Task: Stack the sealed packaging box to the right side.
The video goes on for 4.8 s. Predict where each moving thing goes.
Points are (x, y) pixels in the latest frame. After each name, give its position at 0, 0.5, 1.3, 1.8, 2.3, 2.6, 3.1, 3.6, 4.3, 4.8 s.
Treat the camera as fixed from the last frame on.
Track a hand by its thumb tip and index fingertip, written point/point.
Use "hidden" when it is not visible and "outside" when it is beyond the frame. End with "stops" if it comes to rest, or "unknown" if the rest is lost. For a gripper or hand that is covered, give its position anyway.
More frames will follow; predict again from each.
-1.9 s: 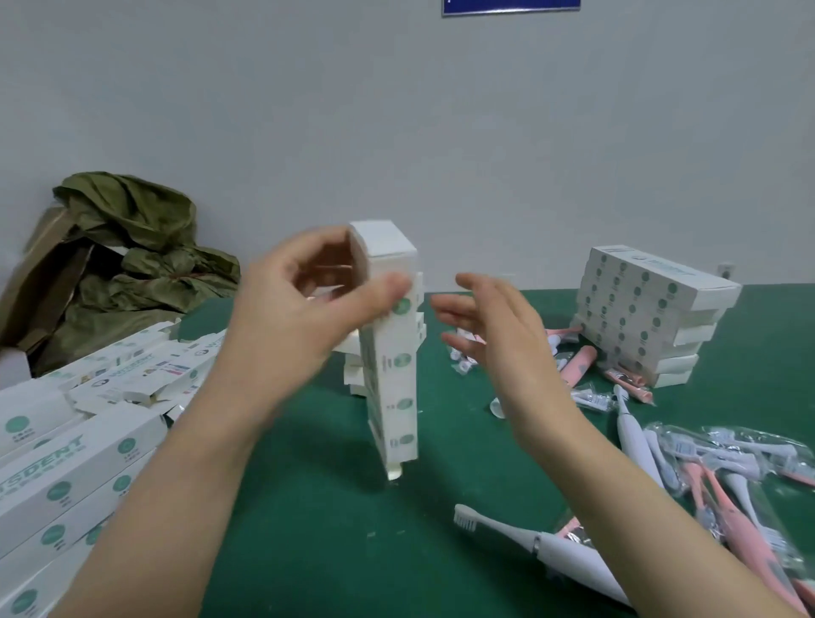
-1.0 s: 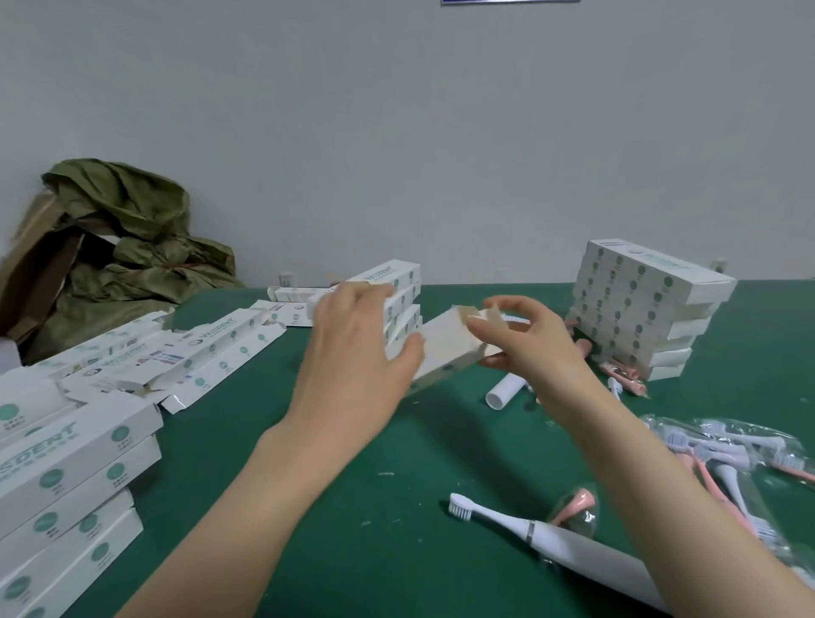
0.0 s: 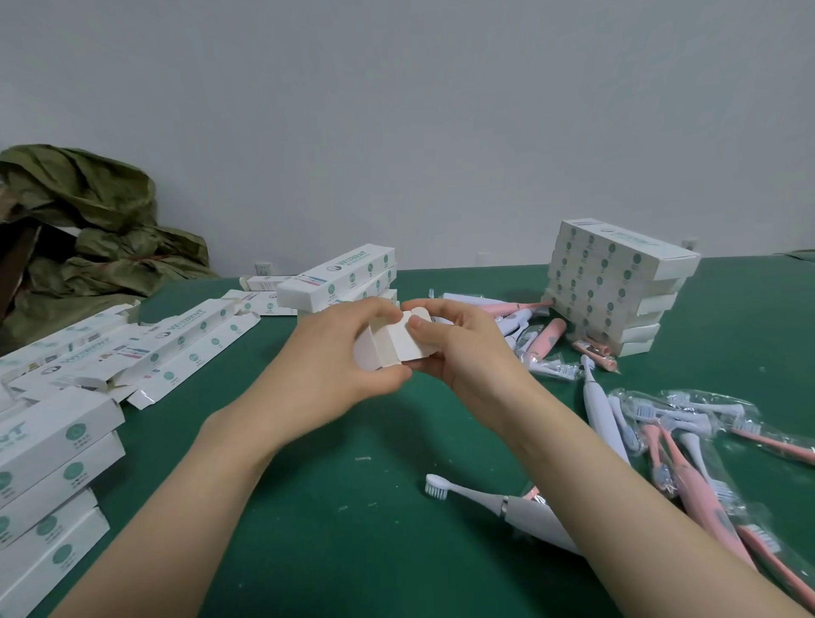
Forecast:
white Wisdent toothbrush box: (376, 350) (281, 385) (265, 409) (279, 399) (292, 405) (301, 410) (314, 402) (308, 398) (317, 402) (316, 399)
white electric toothbrush: (478, 371) (481, 371) (503, 236) hidden hidden hidden hidden hidden hidden hidden
wrapped white brush head: hidden hidden hidden hidden hidden (517, 301) (434, 327) hidden hidden hidden
wrapped white brush head: (555, 370) (555, 370) (555, 370) (555, 370) (555, 370) (555, 370) (555, 370) (555, 370) (496, 313) (458, 276)
left hand: (411, 366)/(411, 317) (378, 337)/(371, 303) (377, 352)/(356, 317) (386, 347)/(370, 308) (397, 349)/(375, 315) (407, 359)/(386, 321) (432, 373)/(409, 324) (415, 370)/(399, 287) (432, 366)/(402, 292) (427, 357)/(389, 288)
right hand: (412, 319)/(399, 311) (497, 380)/(470, 365) (581, 206)/(561, 204) (371, 338)/(362, 340) (557, 377)/(563, 348) (506, 281)/(499, 293) (418, 321)/(403, 318) (391, 337)/(378, 339) (539, 368)/(530, 361) (488, 244)/(486, 253)

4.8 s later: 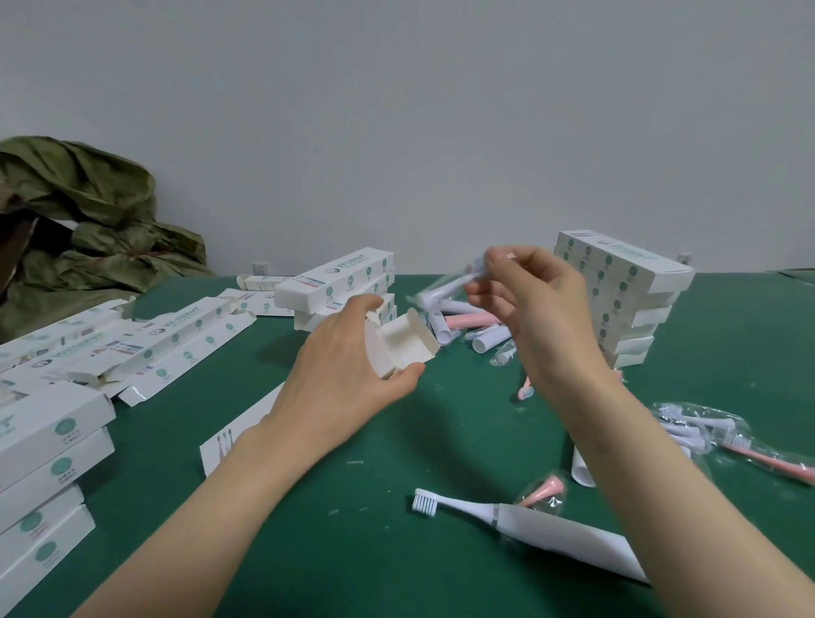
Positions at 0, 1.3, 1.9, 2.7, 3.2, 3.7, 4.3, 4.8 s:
white Wisdent toothbrush box: (309, 401) (322, 393) (321, 409) (357, 360) (378, 346) (342, 248) (326, 259) (335, 256)
left hand: (422, 362)/(386, 292) (456, 388)/(407, 269) (412, 398)/(377, 325) (425, 354)/(402, 325) (349, 401)/(332, 350) (337, 255)/(298, 256) (328, 286)/(263, 233) (339, 295)/(292, 253)
right hand: (486, 253)/(485, 261) (437, 299)/(420, 319) (399, 328)/(396, 302) (411, 322)/(405, 286) (499, 301)/(466, 297) (426, 363)/(402, 382) (378, 388)/(391, 371) (323, 357)/(352, 318)

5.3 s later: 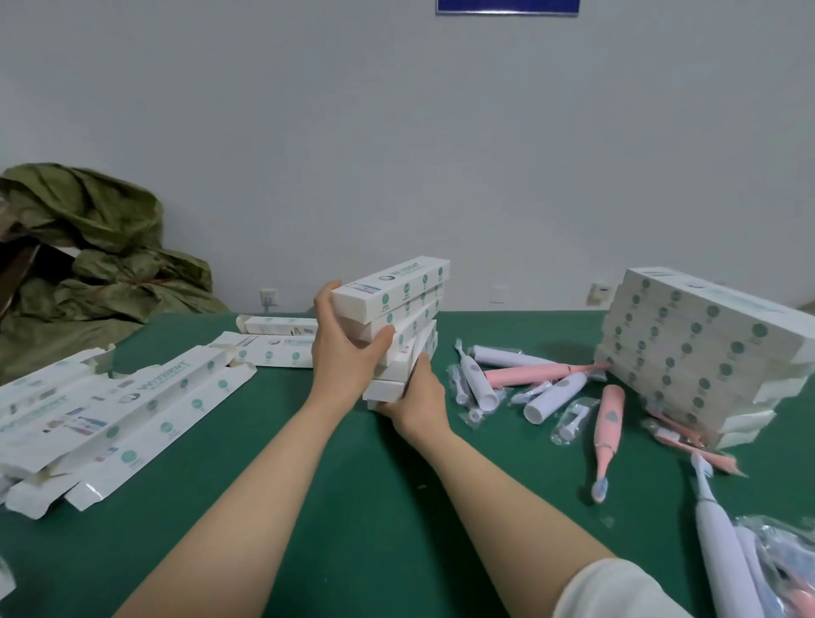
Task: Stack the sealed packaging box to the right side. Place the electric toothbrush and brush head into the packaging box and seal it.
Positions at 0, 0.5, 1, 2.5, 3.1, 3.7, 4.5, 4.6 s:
white Wisdent toothbrush box: (391, 287) (406, 274) (400, 294) stops
stack of sealed white boxes: (402, 344) (418, 333) (387, 378) stops
white Wisdent toothbrush box: (57, 420) (57, 420) (57, 420) (29, 444) (129, 483) (243, 397) (444, 456) (491, 508)
open empty white carton: (127, 401) (127, 401) (136, 400) (263, 436) stops
flattened white carton: (163, 433) (163, 433) (202, 389) (316, 547) stops
left hand: (389, 329)/(344, 285) (405, 324)/(363, 299) (200, 394)/(153, 361) (164, 398)/(99, 380) (227, 423)/(187, 425) (289, 394)/(251, 345) (410, 359)/(412, 346) (448, 407)/(466, 384)
right hand: (370, 398)/(399, 356) (407, 396)/(423, 372) (415, 451)/(412, 454) (394, 454)/(398, 450) (399, 457)/(399, 446) (401, 414)/(397, 428) (426, 431)/(399, 416) (481, 351)/(441, 366)

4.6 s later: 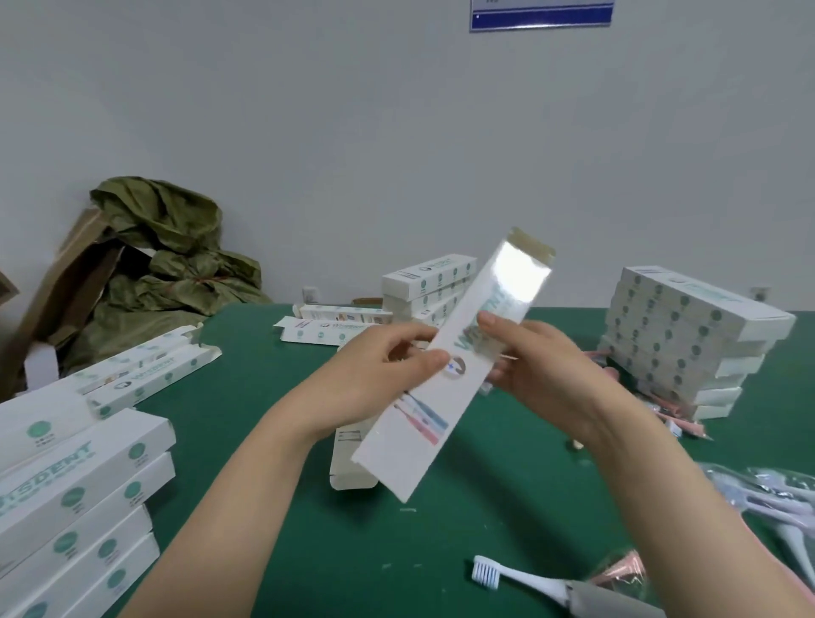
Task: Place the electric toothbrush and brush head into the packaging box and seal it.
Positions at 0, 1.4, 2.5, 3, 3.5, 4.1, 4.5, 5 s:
white Wisdent toothbrush box: (455, 366) (448, 299) (468, 315) (502, 310) (494, 341) (341, 381) (344, 371) (319, 389)
white electric toothbrush: (490, 362) (490, 362) (490, 362) (490, 362) (489, 359) (489, 357) (491, 350) (543, 287)
left hand: (448, 347)/(463, 337) (499, 324)/(461, 273) (384, 302)/(337, 277) (534, 323)/(531, 274) (550, 350)/(523, 309) (421, 351)/(414, 318) (420, 350)/(413, 312) (404, 365)/(398, 325)
right hand: (470, 312)/(447, 326) (488, 276)/(469, 227) (539, 303)/(532, 323) (532, 268)/(507, 283) (512, 294)/(498, 299) (498, 350)/(498, 367) (502, 355)/(506, 358) (600, 282)/(592, 286)

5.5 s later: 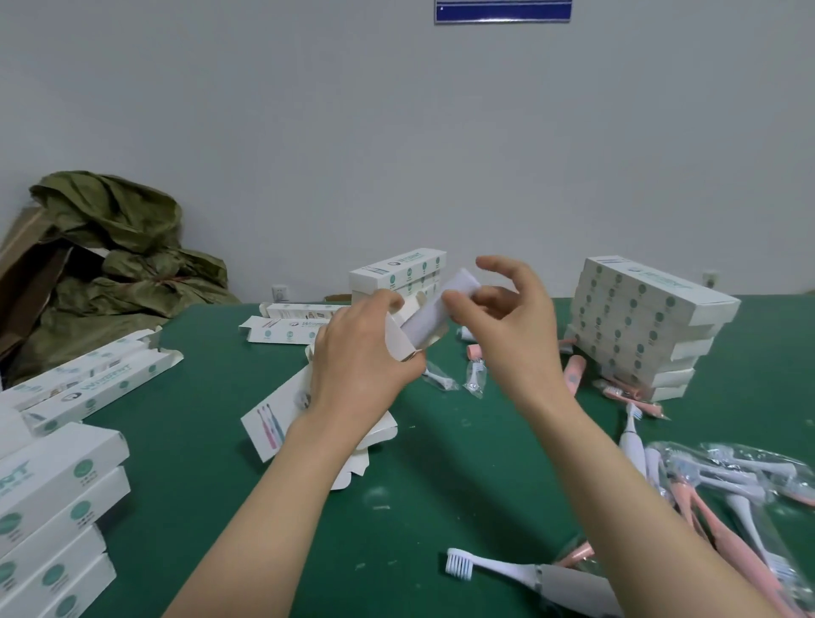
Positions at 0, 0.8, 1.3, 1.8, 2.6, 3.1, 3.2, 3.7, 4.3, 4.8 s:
white Wisdent toothbrush box: (329, 380) (327, 379) (332, 380) (344, 386) (340, 386) (343, 381) (343, 379) (348, 385) (354, 383) (363, 379)
wrapped white brush head: (439, 377) (429, 372) (465, 294) (444, 320) (414, 343) hidden hidden hidden hidden hidden
wrapped white brush head: (475, 377) (475, 377) (475, 377) hidden hidden (464, 382) (480, 410) (435, 295) (409, 323) hidden
left hand: (420, 350)/(401, 302) (398, 343)/(379, 302) (414, 350)/(386, 301) (435, 364)/(406, 310) (425, 363)/(402, 309) (422, 353)/(391, 299) (420, 350)/(388, 298) (439, 359)/(403, 304) (436, 347)/(400, 294) (451, 356)/(401, 279)
right hand: (449, 293)/(466, 268) (442, 364)/(443, 358) (456, 293)/(468, 296) (432, 317)/(446, 308) (426, 319)/(403, 333) (475, 384)/(474, 377) (472, 380)/(470, 378) (447, 284)/(464, 252) (418, 310)/(406, 314) (447, 304)/(441, 322)

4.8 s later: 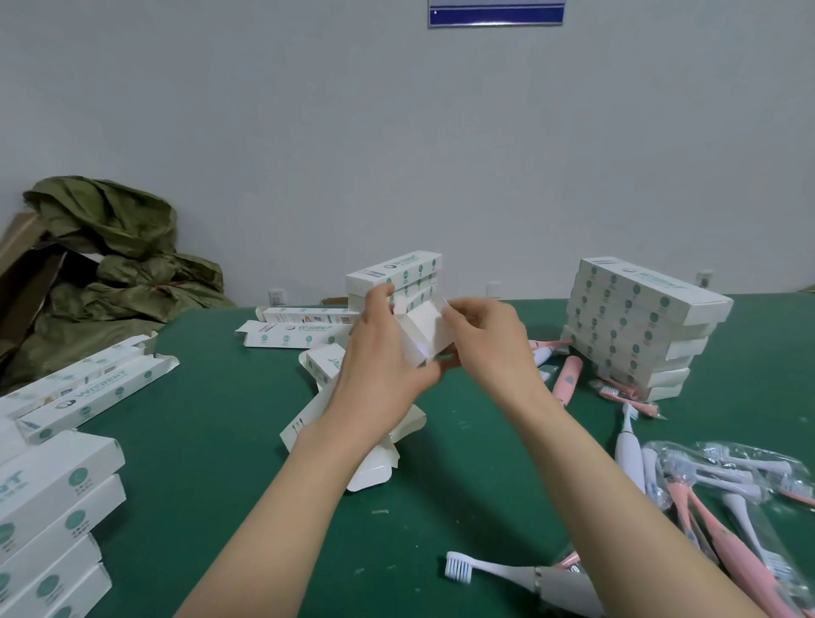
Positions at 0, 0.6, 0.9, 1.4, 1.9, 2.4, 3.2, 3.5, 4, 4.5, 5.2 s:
white Wisdent toothbrush box: (360, 382) (359, 385) (383, 356) (372, 351) (400, 382) (435, 354) (409, 387) (422, 404) (434, 397) (440, 397) (407, 347)
left hand: (448, 358)/(397, 281) (431, 332)/(414, 308) (430, 386)/(397, 303) (414, 369)/(393, 347) (449, 401)/(418, 364) (355, 313)/(371, 329) (351, 254)/(419, 285) (411, 297)/(436, 319) (421, 307)/(428, 288) (459, 329)/(426, 299) (411, 303)/(380, 281)
right hand: (444, 306)/(438, 324) (438, 294)/(434, 329) (429, 314)/(416, 300) (438, 306)/(426, 278) (451, 327)/(451, 317) (508, 363)/(528, 342) (446, 412)/(442, 424) (473, 238)/(446, 251) (452, 290)/(419, 272) (457, 302)/(418, 288) (487, 297)/(476, 308)

